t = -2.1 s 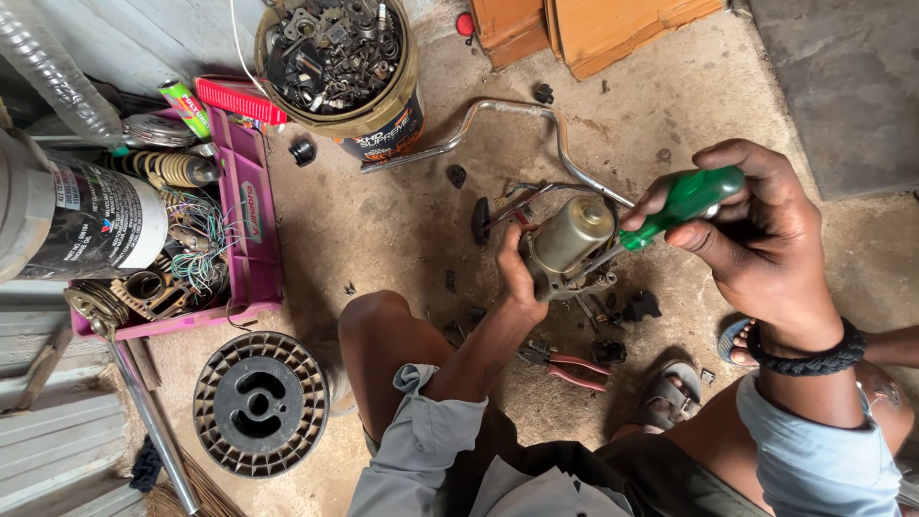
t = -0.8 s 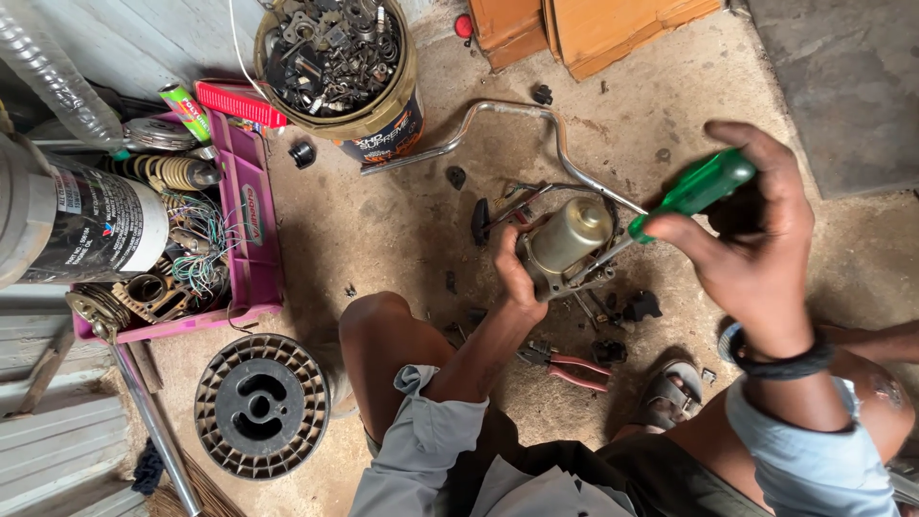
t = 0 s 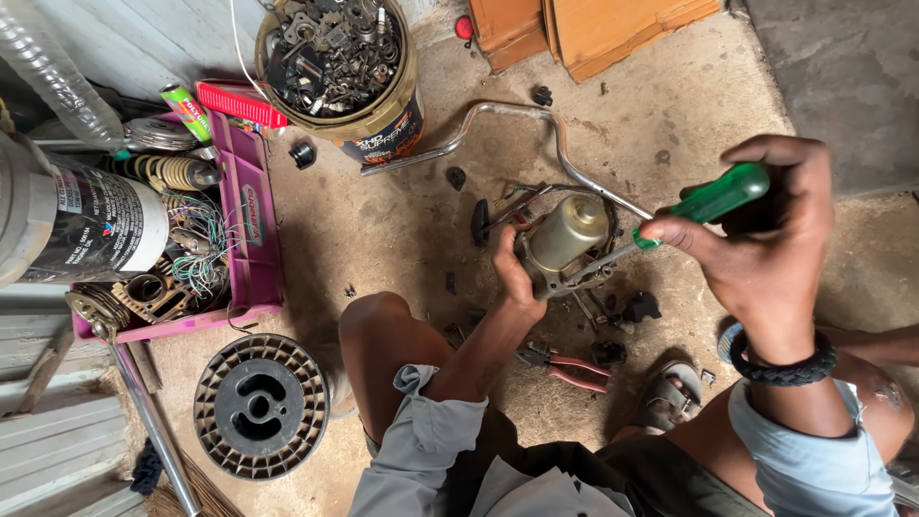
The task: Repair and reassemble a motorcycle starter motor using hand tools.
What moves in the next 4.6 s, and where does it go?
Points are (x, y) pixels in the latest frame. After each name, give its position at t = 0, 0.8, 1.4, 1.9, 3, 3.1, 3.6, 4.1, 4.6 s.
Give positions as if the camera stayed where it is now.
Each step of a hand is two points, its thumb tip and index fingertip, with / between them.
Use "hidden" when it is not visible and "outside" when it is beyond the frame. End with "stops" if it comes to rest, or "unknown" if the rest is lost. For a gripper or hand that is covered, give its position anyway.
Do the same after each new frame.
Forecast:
metal starter motor: (563, 243) (565, 245) (569, 245) (563, 245) (560, 246) (561, 247) (555, 246) (569, 267) (560, 261)
green-handled screwdriver: (656, 233) (648, 221) (651, 227) (650, 225) (648, 232) (649, 232) (652, 228) (693, 190) (677, 192)
left hand: (511, 227)/(540, 219) (512, 227)/(540, 216) (519, 226)/(550, 219) (514, 227)/(548, 216) (507, 227)/(539, 216) (511, 228)/(548, 212) (504, 226)/(543, 203) (518, 273)/(537, 218) (511, 264)/(528, 216)
right hand: (654, 221)/(737, 171) (659, 220)/(703, 151) (693, 220)/(709, 147) (671, 219)/(702, 159) (674, 227)/(701, 174) (669, 224)/(704, 168) (682, 208)/(715, 158) (755, 180)/(810, 158) (734, 176)/(795, 150)

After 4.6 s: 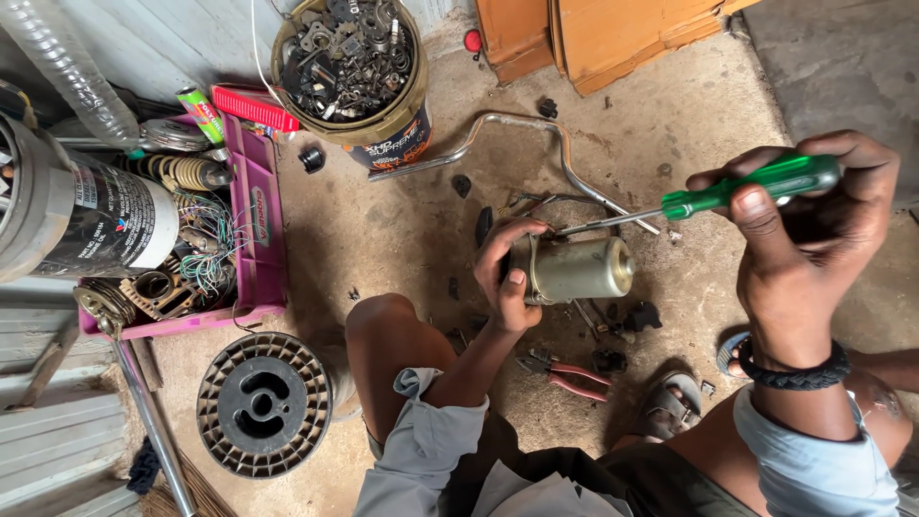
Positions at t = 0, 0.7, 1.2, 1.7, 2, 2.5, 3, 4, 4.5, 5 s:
metal starter motor: (569, 269) (570, 269) (567, 266) (569, 276) (571, 279) (569, 278) (560, 265) (549, 259) (551, 263) (554, 265)
green-handled screwdriver: (686, 204) (688, 204) (679, 195) (691, 211) (694, 218) (694, 204) (677, 199) (662, 204) (666, 203) (675, 209)
left hand: (520, 270)/(537, 224) (523, 270)/(537, 223) (522, 275)/(532, 223) (529, 290)/(537, 235) (522, 296)/(535, 237) (530, 291)/(514, 229) (516, 283)/(487, 225) (500, 274)/(466, 220) (503, 276)/(467, 223) (509, 278)/(472, 223)
right hand: (743, 190)/(803, 166) (748, 194)/(811, 169) (759, 174)/(797, 122) (795, 183)/(792, 159) (779, 208)/(801, 180) (828, 187)/(820, 152) (841, 177)/(801, 122) (777, 190)/(765, 163) (763, 188)/(774, 154) (754, 190)/(769, 156)

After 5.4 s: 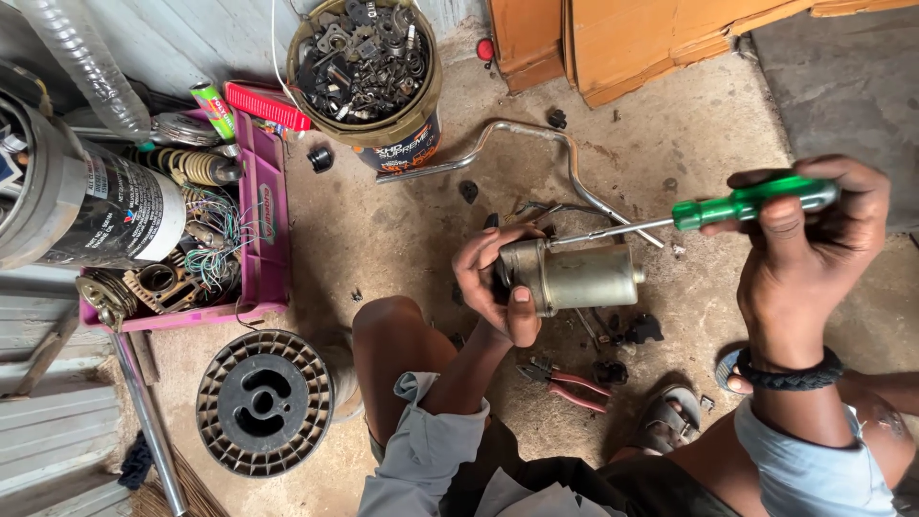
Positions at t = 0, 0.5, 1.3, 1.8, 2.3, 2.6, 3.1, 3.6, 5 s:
metal starter motor: (570, 277) (559, 268) (561, 268) (568, 278) (591, 292) (586, 277) (580, 268) (565, 252) (559, 262)
green-handled screwdriver: (691, 215) (671, 209) (672, 213) (674, 249) (693, 242) (706, 257) (679, 270) (638, 294) (623, 305)
left hand: (525, 287)/(487, 231) (511, 277)/(473, 223) (515, 278)/(479, 223) (523, 279)/(492, 224) (555, 295)/(531, 242) (557, 293)/(520, 240) (561, 229)/(575, 235) (541, 228)/(546, 226) (553, 242)/(540, 216)
right hand: (772, 205)/(802, 170) (765, 197)/(773, 173) (748, 192)/(770, 173) (713, 266)/(711, 225) (646, 289)/(647, 274) (626, 299)/(663, 286) (600, 304)/(639, 296) (648, 313)/(654, 285) (629, 324)/(625, 299)

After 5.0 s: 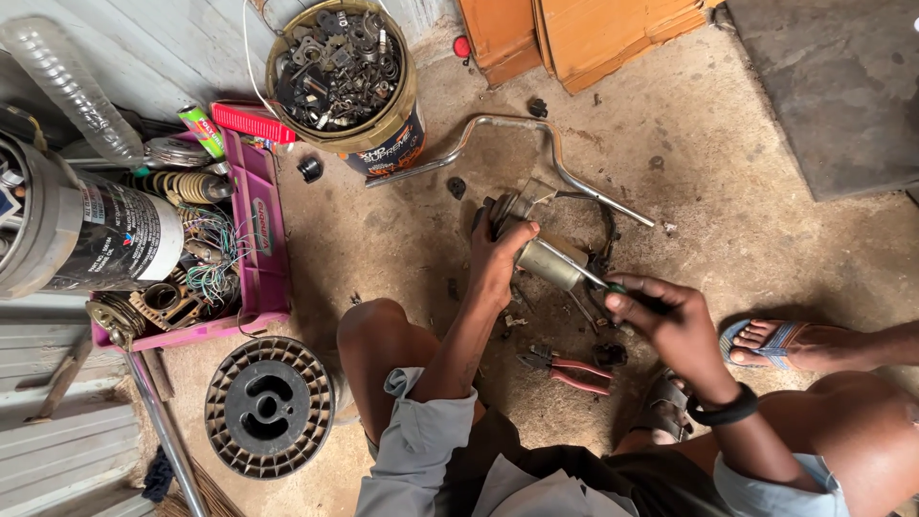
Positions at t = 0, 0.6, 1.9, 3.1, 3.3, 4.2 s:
green-handled screwdriver: (606, 284) (599, 273) (593, 282) stops
left hand: (531, 227)/(518, 203) (520, 219)/(513, 207) (517, 222)/(499, 206) (522, 225)/(507, 201) (521, 223)/(508, 198) (527, 223)/(508, 193)
right hand: (612, 303)/(608, 278) (614, 293)/(619, 269) (599, 302)/(603, 272) (606, 287)/(591, 295) (605, 287)/(590, 296) (599, 304)/(604, 284)

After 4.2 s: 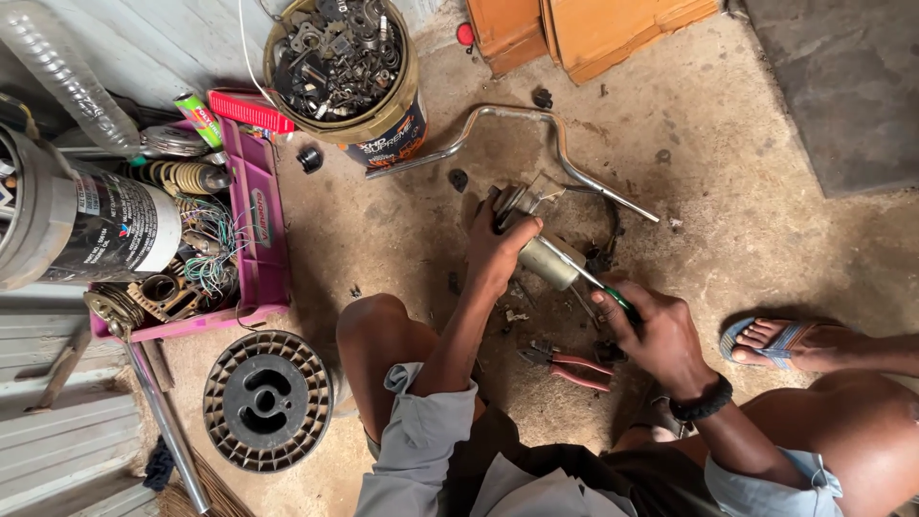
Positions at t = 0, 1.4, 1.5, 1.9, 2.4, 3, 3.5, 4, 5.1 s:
metal starter motor: (537, 246) (533, 234) (532, 235) (527, 236) (528, 238) (526, 242) (531, 242) (503, 238) (516, 241)
green-handled screwdriver: (600, 286) (579, 291) (579, 292) (583, 288) (576, 286) (569, 295) (573, 298) (621, 289) (605, 269)
left hand: (533, 220)/(515, 189) (504, 197)/(520, 202) (504, 199)/(520, 202) (505, 200)/(508, 198) (506, 204)/(503, 197) (508, 213)/(505, 203) (510, 214)/(499, 194) (466, 231)/(494, 169) (480, 238)/(505, 180)
right hand: (605, 304)/(610, 283) (599, 310)/(589, 290) (592, 310)/(586, 289) (609, 301)/(601, 285) (598, 309)/(589, 284) (585, 314)/(579, 295) (583, 309)/(576, 301) (632, 313)/(626, 289) (629, 295)/(630, 268)

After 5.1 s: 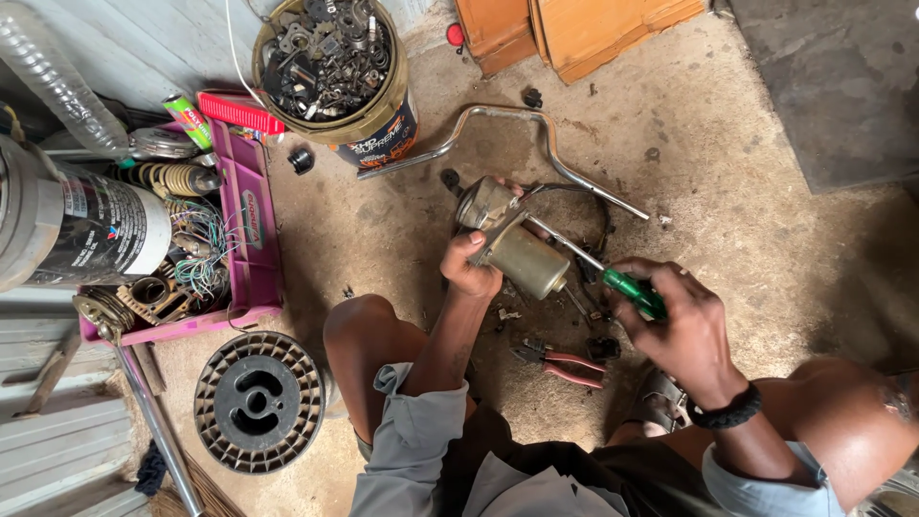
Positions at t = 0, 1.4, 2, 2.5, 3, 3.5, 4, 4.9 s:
metal starter motor: (511, 241) (527, 247) (541, 266) (541, 300) (553, 304) stops
green-handled screwdriver: (600, 269) (601, 271) (655, 221) (592, 263) (591, 270) (604, 274) (718, 234) (598, 315)
left hand: (475, 239)/(499, 181) (505, 248)/(504, 199) (527, 235)/(505, 249) (545, 267)/(506, 277) (436, 255)/(440, 271) (496, 311)/(487, 314) (521, 294)/(508, 291) (423, 256)/(424, 259)
right hand: (624, 294)/(625, 268) (609, 295)/(610, 273) (653, 245)/(666, 223) (594, 279)/(604, 269) (594, 280)/(604, 262) (593, 283)/(616, 263) (688, 233)/(707, 223) (592, 296)/(600, 309)

